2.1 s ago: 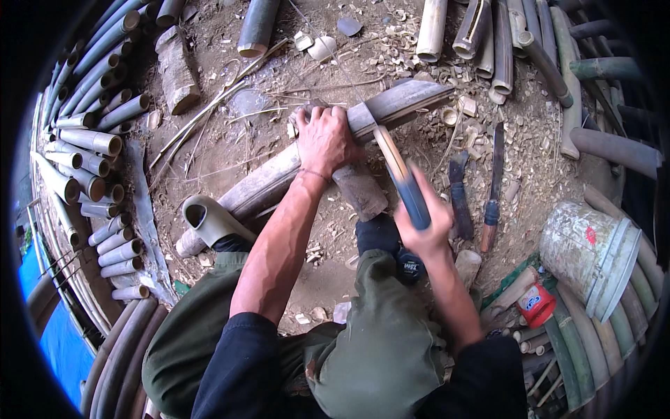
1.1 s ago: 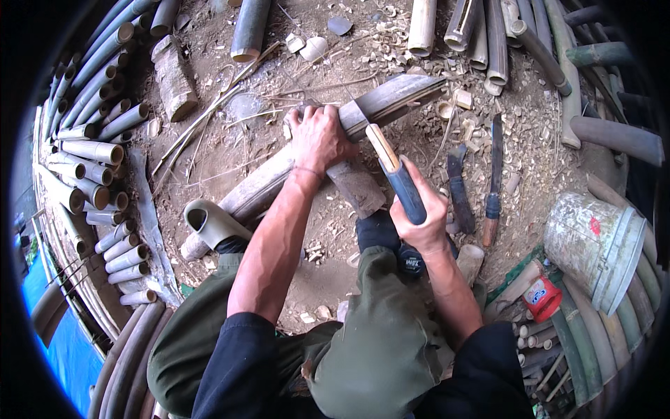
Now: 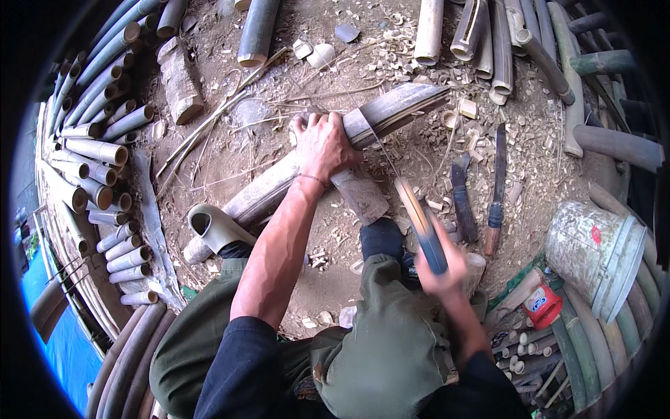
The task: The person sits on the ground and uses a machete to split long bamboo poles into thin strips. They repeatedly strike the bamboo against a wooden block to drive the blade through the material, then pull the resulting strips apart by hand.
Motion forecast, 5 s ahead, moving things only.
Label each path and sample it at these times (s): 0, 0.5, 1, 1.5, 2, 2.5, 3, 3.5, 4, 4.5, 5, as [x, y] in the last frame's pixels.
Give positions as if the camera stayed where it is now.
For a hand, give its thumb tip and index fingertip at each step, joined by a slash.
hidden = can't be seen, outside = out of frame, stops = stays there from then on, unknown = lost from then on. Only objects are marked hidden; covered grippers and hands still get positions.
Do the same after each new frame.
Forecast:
hand saw: [389, 162] [391, 169] [397, 186] [402, 192] [399, 184] [403, 192] [399, 143] [541, 240] [493, 260] [491, 282] [517, 228]
short splintered bamboo offcut: hidden hidden hidden hidden hidden hidden [402, 112] [423, 138] [483, 194] hidden hidden
left hand: [357, 152]/[333, 125] [353, 152]/[332, 125] [351, 153]/[331, 126] [352, 154]/[331, 126] [351, 152]/[329, 127] [350, 153]/[329, 126] [351, 153]/[332, 122] [415, 159]/[402, 132] [500, 206]/[485, 198] unknown
right hand: [422, 247]/[433, 214] [426, 256]/[436, 225] [435, 283]/[447, 254] [442, 294]/[452, 267] [441, 282]/[450, 254] [443, 280]/[450, 254] [438, 239]/[451, 210] [513, 320]/[531, 307] [468, 316]/[487, 302] [455, 334]/[473, 324] [492, 289]/[510, 275]

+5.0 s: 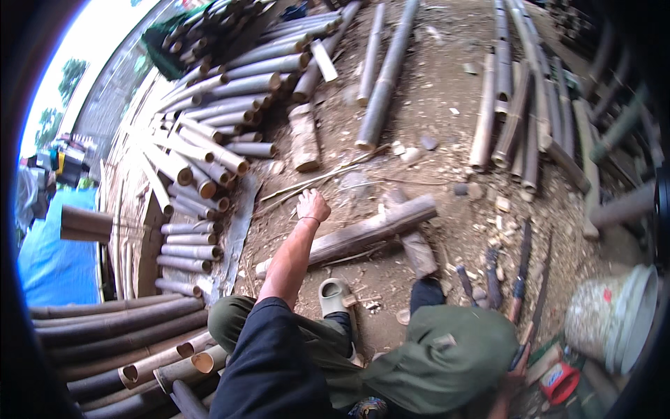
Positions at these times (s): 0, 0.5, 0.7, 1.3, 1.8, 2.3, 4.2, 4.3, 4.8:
hand saw: [539, 304] [540, 290] stops
long split bamboo pole: [351, 239] [351, 239] [351, 239] [385, 224] [360, 206] [228, 185] [291, 304] [297, 306] [340, 323]
bunch of thin bamboo strips: [319, 178] [324, 187] [351, 201] hidden hidden hidden hidden hidden hidden
machete with wooden handle: [521, 272] [521, 272] [521, 272] [521, 272] [521, 272] [526, 255] [407, 314] [406, 321] [408, 350]
left hand: [323, 204]/[314, 195] [321, 189]/[321, 184] [371, 194]/[373, 185] [429, 215]/[422, 175] [386, 217]/[373, 189] [235, 189]/[223, 165] [283, 383]/[264, 335] [294, 386]/[271, 340] [363, 398]/[325, 369]
right hand: [513, 357]/[530, 343] [514, 340]/[532, 320] [468, 271]/[488, 243] unknown

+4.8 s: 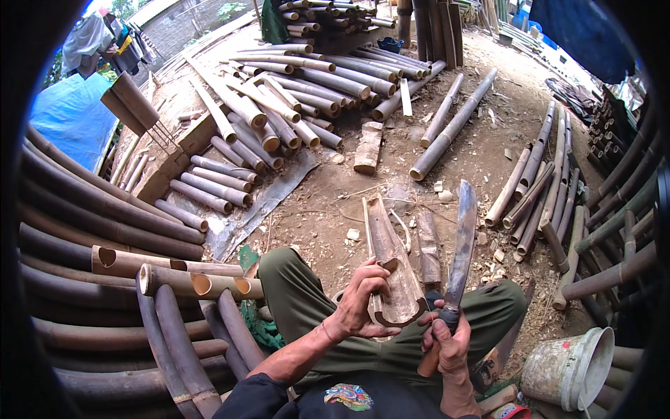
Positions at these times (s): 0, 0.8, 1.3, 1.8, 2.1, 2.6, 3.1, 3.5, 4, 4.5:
long split bamboo pole: [389, 267] [386, 240] [384, 236] [371, 205] [374, 212] [371, 203] [361, 183] [363, 182] [355, 179] [349, 171]
machete with wooden handle: [457, 272] [390, 249] [383, 246] [376, 209] [367, 213] [373, 203] [362, 173] [356, 172] [345, 166] [367, 161]
left hand: [399, 328]/[388, 283] [396, 269]/[373, 230] [389, 263]/[373, 221] [382, 228]/[360, 203] [383, 232]/[362, 207] [376, 222]/[361, 197] [366, 193]/[351, 167] [364, 191]/[351, 168] [351, 186]/[342, 161] [426, 106]/[414, 70]
right hand: [439, 319]/[438, 302] [392, 313]/[406, 290] [385, 312]/[406, 289] [381, 277]/[394, 262] [377, 283]/[398, 263] [381, 269]/[397, 255] [371, 238]/[391, 224] [369, 239]/[393, 226] [361, 235]/[388, 224] [363, 186]/[384, 193]

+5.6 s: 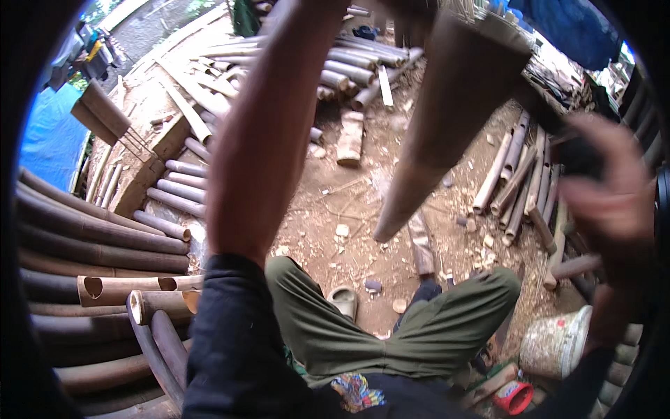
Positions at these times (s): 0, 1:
long split bamboo pole: [440, 120] [404, 122]
machete with wooden handle: [529, 96] [451, 143]
right hand: [506, 202]/[508, 152] [453, 199]/[458, 195]

